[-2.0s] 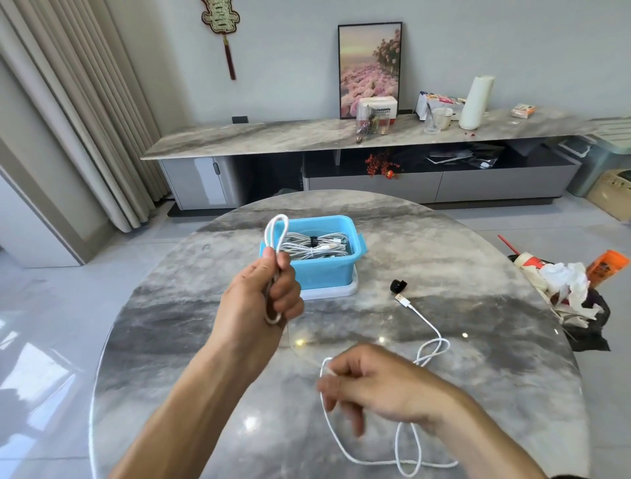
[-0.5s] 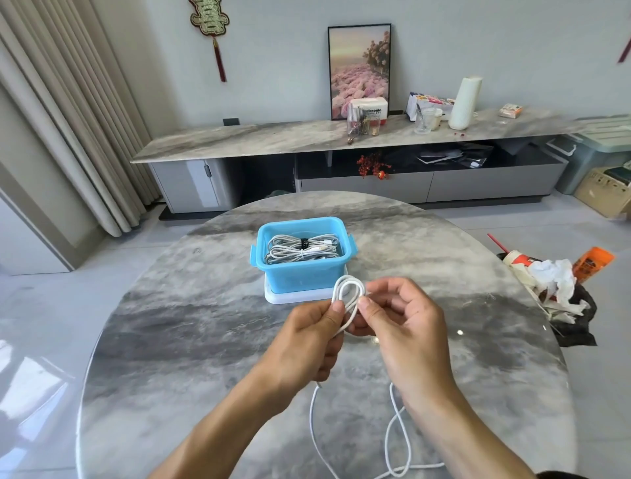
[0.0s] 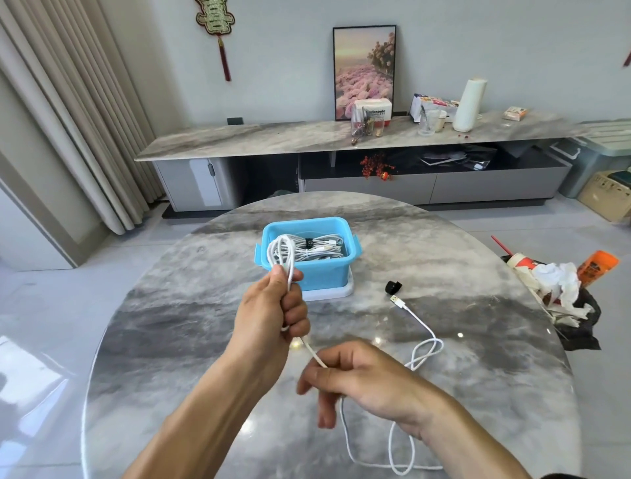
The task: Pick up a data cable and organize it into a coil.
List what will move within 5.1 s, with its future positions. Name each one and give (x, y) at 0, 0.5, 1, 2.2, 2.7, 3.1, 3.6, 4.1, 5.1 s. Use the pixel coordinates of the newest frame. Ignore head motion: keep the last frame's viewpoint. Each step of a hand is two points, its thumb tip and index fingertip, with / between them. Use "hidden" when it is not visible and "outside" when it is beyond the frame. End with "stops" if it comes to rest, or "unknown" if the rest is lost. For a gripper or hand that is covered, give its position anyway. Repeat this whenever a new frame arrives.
white USB data cable: (281, 277) (288, 265) (279, 274) (370, 326) (400, 344) (364, 319) (377, 320) (389, 358) (329, 280)
left hand: (283, 262)/(303, 276) (290, 266)/(290, 288) (293, 270)/(298, 273) (370, 321)/(358, 362) (400, 341)/(389, 375) (367, 315)/(372, 342) (377, 304)/(378, 346) (396, 340)/(393, 365) (326, 288)/(325, 316)
right hand: (302, 371)/(300, 388) (372, 336)/(370, 348) (314, 362)/(312, 379) (383, 303)/(406, 307) (409, 259)/(392, 291) (372, 279)/(352, 293) (389, 279)/(375, 309) (414, 262)/(403, 309) (405, 287)/(393, 309)

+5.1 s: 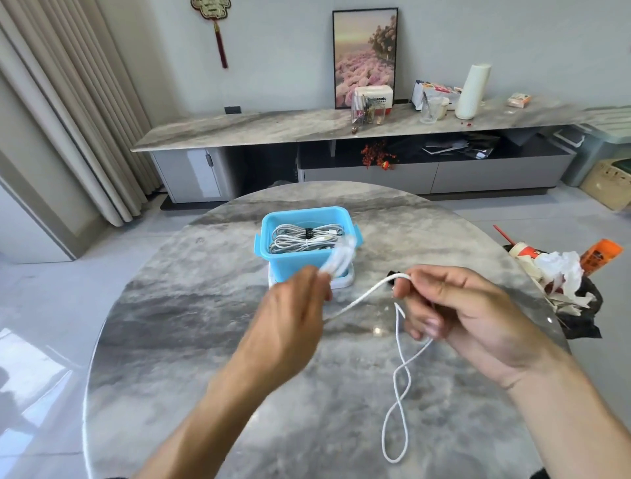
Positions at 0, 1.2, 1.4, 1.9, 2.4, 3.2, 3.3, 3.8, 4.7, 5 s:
white USB data cable: (330, 269) (370, 314) (385, 335) (389, 306) (274, 239) (365, 293) (355, 289) (361, 301) (391, 346) (403, 322)
left hand: (327, 278)/(326, 306) (377, 319)/(381, 356) (397, 328)/(392, 360) (384, 300)/(380, 338) (289, 248)/(294, 278) (369, 300)/(348, 334) (363, 289)/(349, 325) (369, 303)/(365, 338) (397, 317)/(405, 361) (409, 320)/(398, 363)
right hand: (408, 276)/(396, 298) (388, 261)/(364, 269) (411, 249)/(394, 287) (416, 241)/(373, 262) (417, 276)/(416, 306) (415, 267)/(393, 265) (403, 274)/(386, 267) (382, 282)/(385, 287) (411, 251)/(410, 304) (425, 246)/(406, 308)

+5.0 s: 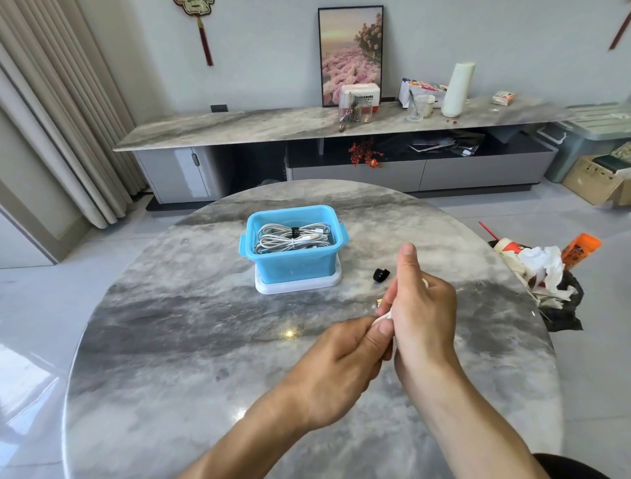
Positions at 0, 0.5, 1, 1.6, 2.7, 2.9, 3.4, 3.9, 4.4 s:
white USB data cable: (385, 321) (233, 246) (349, 287) (333, 280) (252, 251) (246, 249) (306, 275) (343, 315) (374, 338)
left hand: (390, 319)/(379, 362) (235, 237)/(249, 262) (352, 302)/(340, 327) (340, 286)/(348, 320) (261, 243)/(267, 263) (256, 243)/(263, 265) (319, 278)/(314, 305) (363, 330)/(353, 348) (390, 349)/(373, 365)
right hand: (406, 244)/(387, 306) (288, 341)/(295, 383) (418, 254)/(407, 264) (365, 284)/(353, 285) (297, 390)/(285, 363) (289, 395)/(273, 328) (354, 288)/(350, 291) (338, 287)/(357, 250) (365, 256)/(380, 307)

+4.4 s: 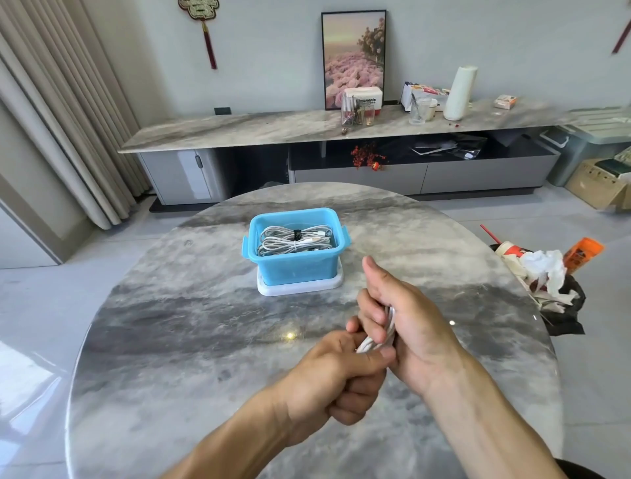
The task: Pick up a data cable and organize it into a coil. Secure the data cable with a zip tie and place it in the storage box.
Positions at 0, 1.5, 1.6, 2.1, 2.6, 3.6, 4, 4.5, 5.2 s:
white USB data cable: (375, 341) (320, 283) (321, 284) (282, 255) (302, 268) (298, 260) (298, 257) (290, 253) (307, 261)
black velcro cable tie: hidden (382, 281) (380, 280) (326, 276) (334, 295) (333, 293) (330, 290) (332, 283) (341, 262)
left hand: (391, 351)/(374, 367) (321, 283)/(328, 309) (322, 284)/(330, 311) (284, 255)/(311, 279) (307, 272)/(318, 301) (308, 260)/(307, 285) (307, 265)/(307, 286) (301, 255)/(300, 279) (314, 270)/(312, 301)
right hand: (367, 259)/(381, 310) (378, 282)/(385, 277) (376, 282)/(385, 280) (325, 271)/(322, 272) (322, 296)/(332, 279) (331, 280)/(317, 289) (331, 287)/(329, 280) (364, 269)/(361, 265) (331, 274)/(324, 280)

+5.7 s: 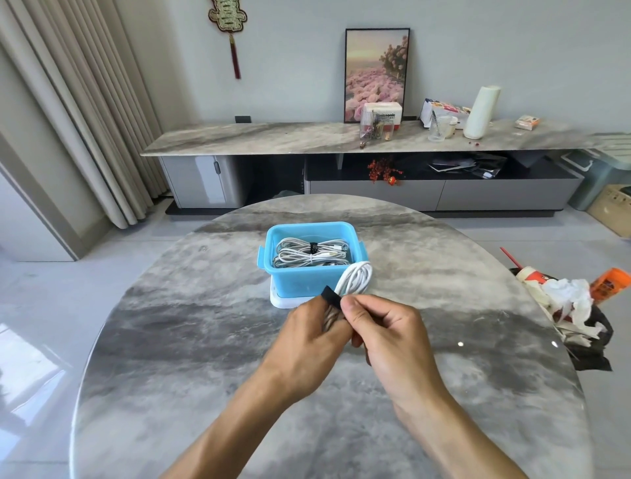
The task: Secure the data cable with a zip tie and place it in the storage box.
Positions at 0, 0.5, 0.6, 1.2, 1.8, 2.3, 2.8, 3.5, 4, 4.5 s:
white USB data cable: (345, 291) (356, 294) (354, 298) (333, 280) (395, 377) (414, 418) (374, 354) (383, 352) (376, 354) (375, 356)
black velcro cable tie: (334, 298) (332, 298) (326, 296) (330, 297) (373, 365) (383, 385) (367, 333) (376, 329) (380, 339) (373, 342)
left hand: (350, 315)/(354, 335) (349, 311)/(341, 336) (335, 292)/(337, 335) (314, 267)/(317, 311) (375, 372)/(352, 380) (396, 406)/(363, 407) (376, 348)/(365, 354) (381, 342)/(376, 351) (387, 358)/(377, 354) (370, 355)/(364, 366)
right hand: (345, 298)/(342, 325) (343, 303)/(350, 323) (342, 302)/(349, 323) (353, 320)/(342, 311) (368, 359)/(374, 359) (372, 373)/(382, 373) (360, 309)/(371, 320) (366, 304)/(376, 312) (367, 304)/(376, 313) (363, 316)/(371, 321)

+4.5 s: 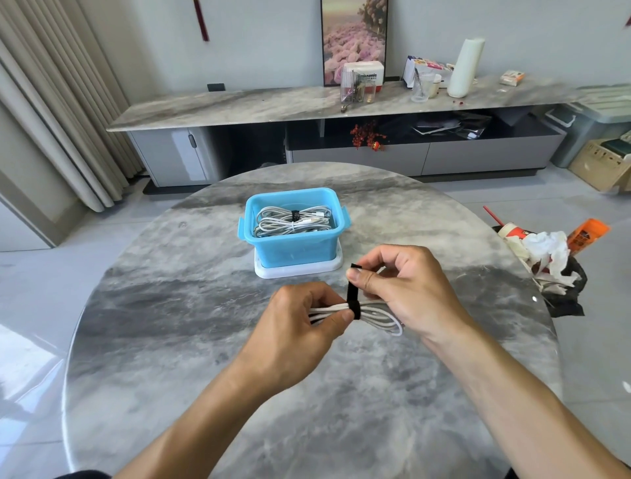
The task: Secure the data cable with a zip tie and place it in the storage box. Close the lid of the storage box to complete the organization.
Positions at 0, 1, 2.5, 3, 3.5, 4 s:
white USB data cable: (355, 313) (289, 279) (279, 201) (326, 272) hidden hidden
black velcro cable tie: (353, 300) (292, 277) (266, 201) (322, 266) hidden hidden
blue plastic storage box: (294, 228) (294, 228) (271, 213) (321, 282) (322, 289) (324, 292)
white box lid with blue handle: (299, 267) (299, 267) (336, 261) (348, 226) (317, 258) (323, 262)
left hand: (351, 312)/(344, 323) (283, 279)/(293, 278) (262, 232)/(263, 208) (307, 296)/(316, 259) (268, 260)/(267, 245) (279, 265)/(275, 248)
right hand: (342, 276)/(351, 280) (336, 291)/(315, 288) (365, 302)/(350, 288) (370, 264)/(375, 263) (316, 279)/(324, 282) (358, 279)/(374, 275)

